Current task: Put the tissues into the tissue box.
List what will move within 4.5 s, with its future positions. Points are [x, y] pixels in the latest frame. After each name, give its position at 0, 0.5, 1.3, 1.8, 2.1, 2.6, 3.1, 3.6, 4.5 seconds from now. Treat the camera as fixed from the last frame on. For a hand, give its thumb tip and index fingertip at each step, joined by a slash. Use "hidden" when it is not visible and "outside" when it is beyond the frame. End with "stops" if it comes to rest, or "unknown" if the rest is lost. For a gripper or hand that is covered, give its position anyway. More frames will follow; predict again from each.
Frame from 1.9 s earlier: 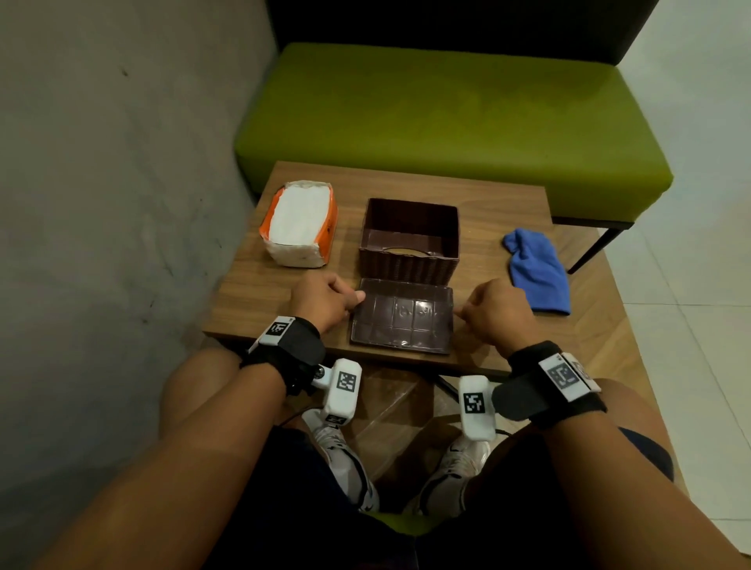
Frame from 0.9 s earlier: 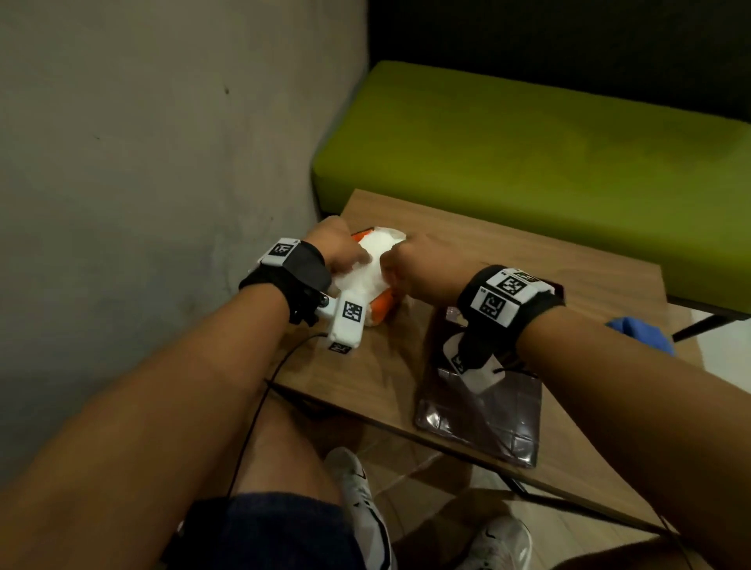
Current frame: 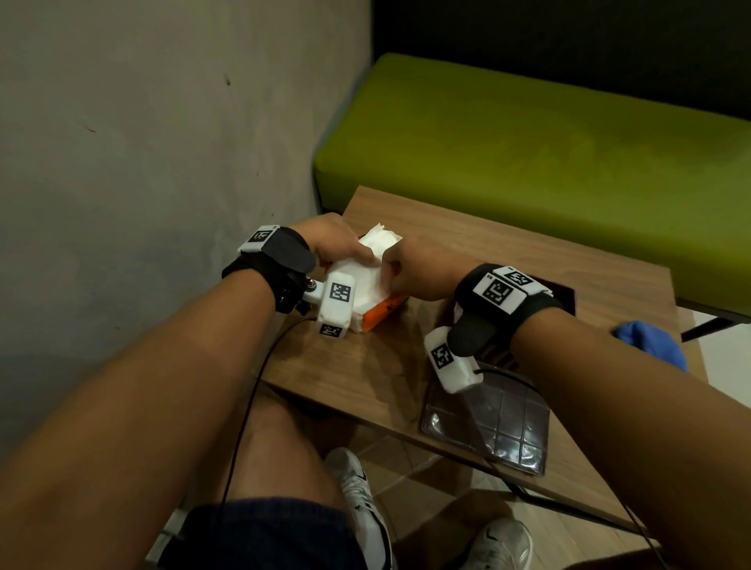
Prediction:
stack of white tissues: [368, 263] [364, 220] [480, 311] [523, 329] [520, 347] [516, 374] [528, 373] [528, 372] [521, 295]
left hand: [378, 264]/[354, 265] [352, 210]/[353, 210] [471, 294]/[457, 271] [503, 329]/[503, 340] [471, 343]/[474, 336] [499, 320]/[506, 344] [486, 338]/[495, 336] [499, 327]/[489, 320] [521, 274]/[473, 278]
right hand: [397, 276]/[393, 284] [428, 202]/[422, 223] [515, 285]/[490, 281] [545, 314]/[540, 304] [609, 333]/[556, 326] [575, 348]/[546, 344] [586, 353]/[565, 339] [606, 345]/[585, 327] [566, 299]/[573, 294]

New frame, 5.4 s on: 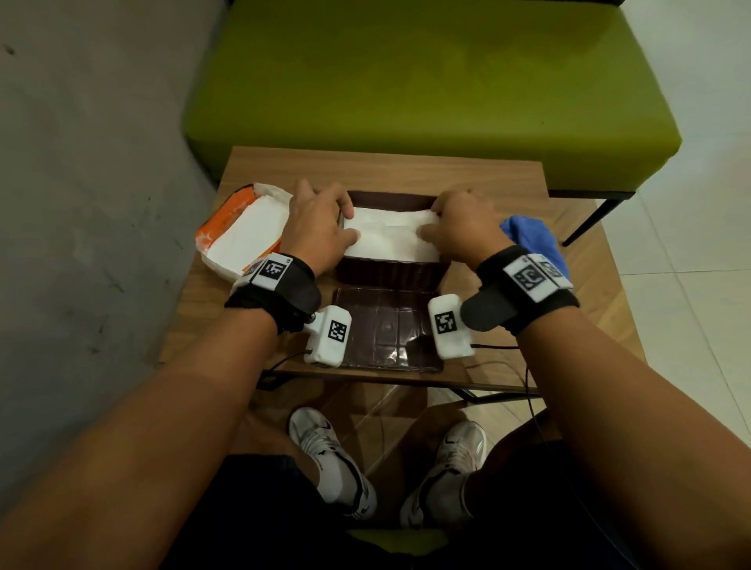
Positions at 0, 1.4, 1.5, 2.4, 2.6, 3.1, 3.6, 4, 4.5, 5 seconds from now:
orange and white tissue packet: [242, 230] [242, 230] [242, 230] [242, 230] [242, 230] [242, 230] [248, 242] [249, 239] [247, 248] [247, 257]
stack of white tissues: [249, 233] [249, 233] [249, 233] [249, 233] [249, 233] [249, 233] [254, 227] [257, 225] [255, 225] [219, 205]
left hand: [354, 239]/[349, 221] [352, 254]/[354, 219] [352, 254]/[346, 226] [352, 252]/[355, 223] [363, 235]/[359, 214] [227, 226]/[239, 227] [259, 235]/[238, 228] [258, 235]/[240, 225] [261, 236]/[249, 235] [215, 204]/[226, 201]
right hand: [419, 228]/[436, 218] [434, 232]/[438, 213] [439, 221]/[441, 202] [453, 219]/[438, 231] [454, 208]/[450, 210] [260, 214]/[251, 215] [262, 233]/[256, 207] [257, 227]/[255, 201] [280, 199]/[264, 181] [283, 152]/[281, 166]

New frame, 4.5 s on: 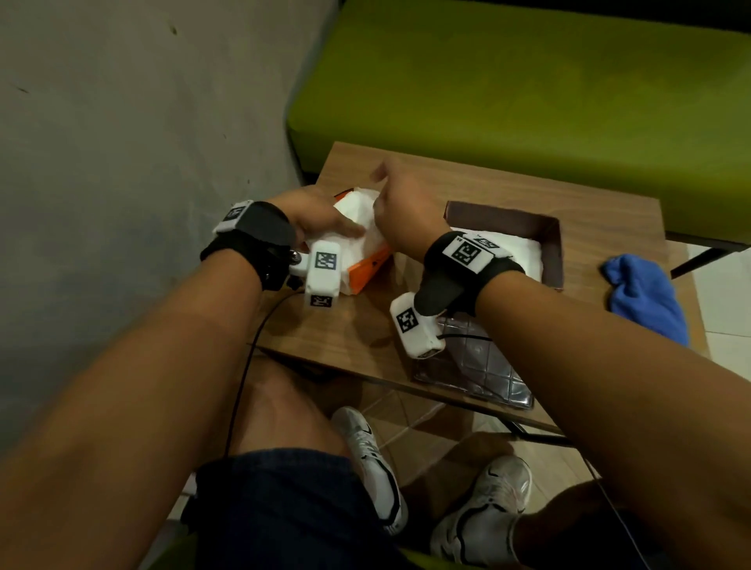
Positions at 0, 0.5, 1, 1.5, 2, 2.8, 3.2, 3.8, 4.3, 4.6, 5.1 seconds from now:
orange and white tissue packet: [360, 249] [376, 262] stops
stack of white tissues: [356, 223] [342, 203] [440, 256] [536, 271] [546, 282] [547, 309] [546, 302] [541, 295] [539, 296] [529, 294] [528, 291]
left hand: [362, 236]/[346, 232] [339, 201]/[347, 199] [434, 254]/[440, 235] [505, 233]/[507, 237] [495, 226]/[479, 238] [544, 266]/[539, 247] [513, 246]/[523, 238] [497, 242]/[514, 235] [491, 240]/[510, 237] [489, 239]/[500, 243] [487, 242]/[504, 243]
right hand: [389, 202]/[375, 182] [408, 157]/[399, 170] [488, 158]/[439, 214] [587, 229]/[559, 229] [591, 257]/[582, 235] [575, 246]/[586, 260] [592, 235]/[585, 256] [574, 228]/[576, 257] [577, 223]/[570, 243] [627, 214]/[614, 220] [581, 210]/[548, 258]

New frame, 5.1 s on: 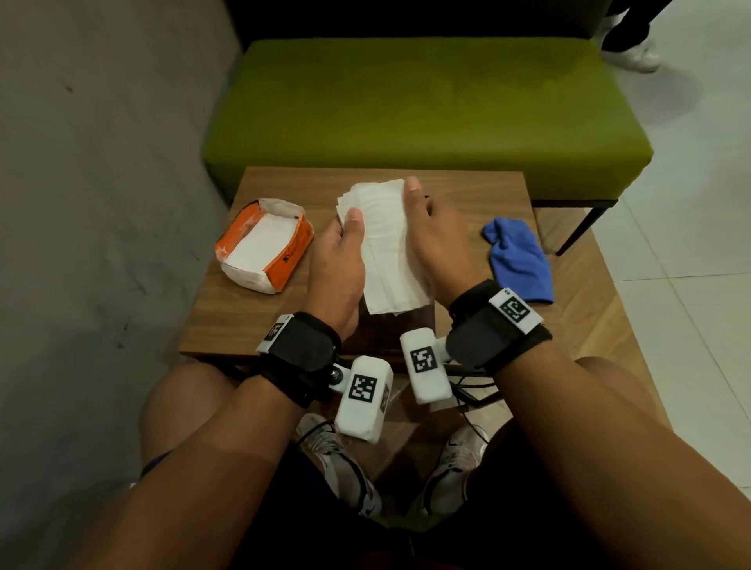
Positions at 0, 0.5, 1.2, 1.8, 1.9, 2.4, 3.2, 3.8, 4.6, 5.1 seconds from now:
stack of white tissues: [386, 246] [386, 252] [387, 246] [394, 249] [390, 276] [383, 252] [384, 251] [378, 263] [382, 259] [381, 253]
left hand: [352, 215]/[371, 216] [350, 197]/[366, 225] [349, 199]/[377, 233] [344, 192]/[351, 221] [360, 190]/[343, 194] [361, 222]/[370, 228] [338, 217]/[340, 232] [373, 225]/[382, 236] [370, 211]/[374, 214] [367, 218]/[370, 218]
right hand: [412, 177]/[406, 221] [401, 180]/[400, 228] [419, 177]/[408, 227] [410, 178]/[409, 225] [378, 203]/[388, 239] [431, 168]/[402, 211] [423, 222]/[416, 203] [417, 191]/[407, 200] [414, 187]/[391, 202] [405, 201]/[399, 230]

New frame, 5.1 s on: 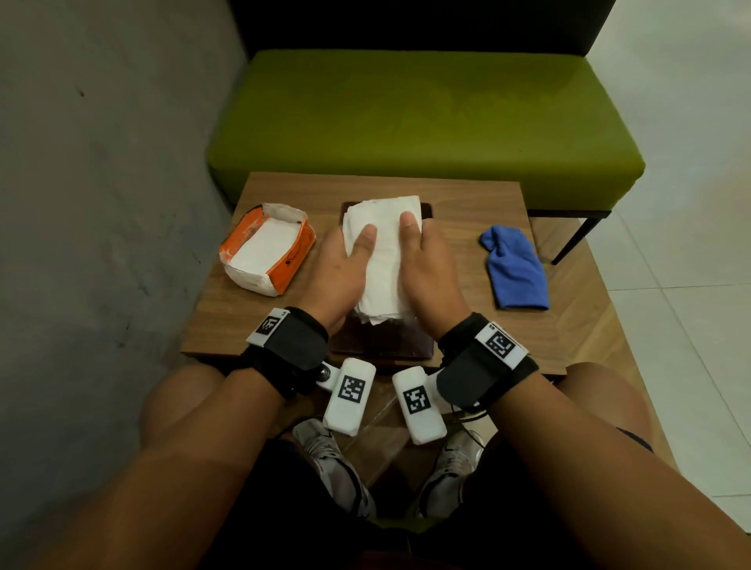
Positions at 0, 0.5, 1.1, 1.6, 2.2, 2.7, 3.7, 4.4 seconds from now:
stack of white tissues: [383, 257] [378, 255] [383, 251] [383, 272] [376, 236] [382, 209] [390, 228] [390, 235]
left hand: [370, 223]/[372, 224] [375, 213]/[372, 236] [370, 224]/[384, 249] [383, 244]/[391, 250] [339, 194]/[344, 211] [353, 172]/[342, 199] [370, 247]/[370, 226] [368, 248]/[363, 227]
right hand: [407, 207]/[400, 236] [405, 210]/[406, 232] [422, 215]/[418, 238] [381, 213]/[383, 241] [417, 190]/[407, 207] [412, 183]/[418, 184] [421, 209]/[426, 203] [416, 248]/[421, 231]

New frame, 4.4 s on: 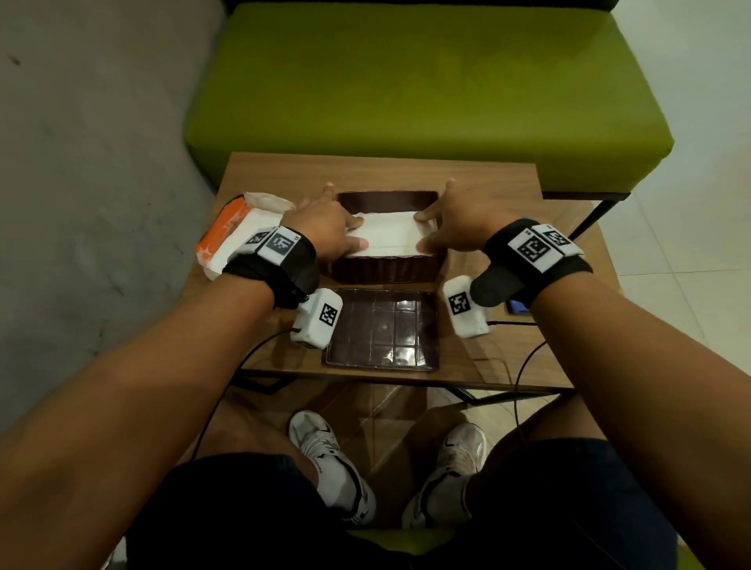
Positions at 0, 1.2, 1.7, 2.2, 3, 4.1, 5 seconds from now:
orange and white tissue packet: [241, 232] [241, 232] [261, 255] [271, 255] [264, 254] [241, 240] [241, 240]
stack of white tissues: [246, 235] [246, 235] [262, 239] [264, 234] [253, 220] [300, 203] [415, 261]
left hand: [365, 245]/[359, 219] [258, 180]/[266, 187] [256, 250]/[241, 228] [251, 251]/[243, 231] [258, 253]/[248, 227] [276, 192]/[295, 185] [385, 232]/[363, 224]
right hand: [420, 245]/[425, 224] [451, 154]/[440, 161] [279, 238]/[262, 222] [270, 237]/[271, 227] [280, 204]/[272, 212] [313, 170]/[322, 185] [435, 222]/[424, 218]

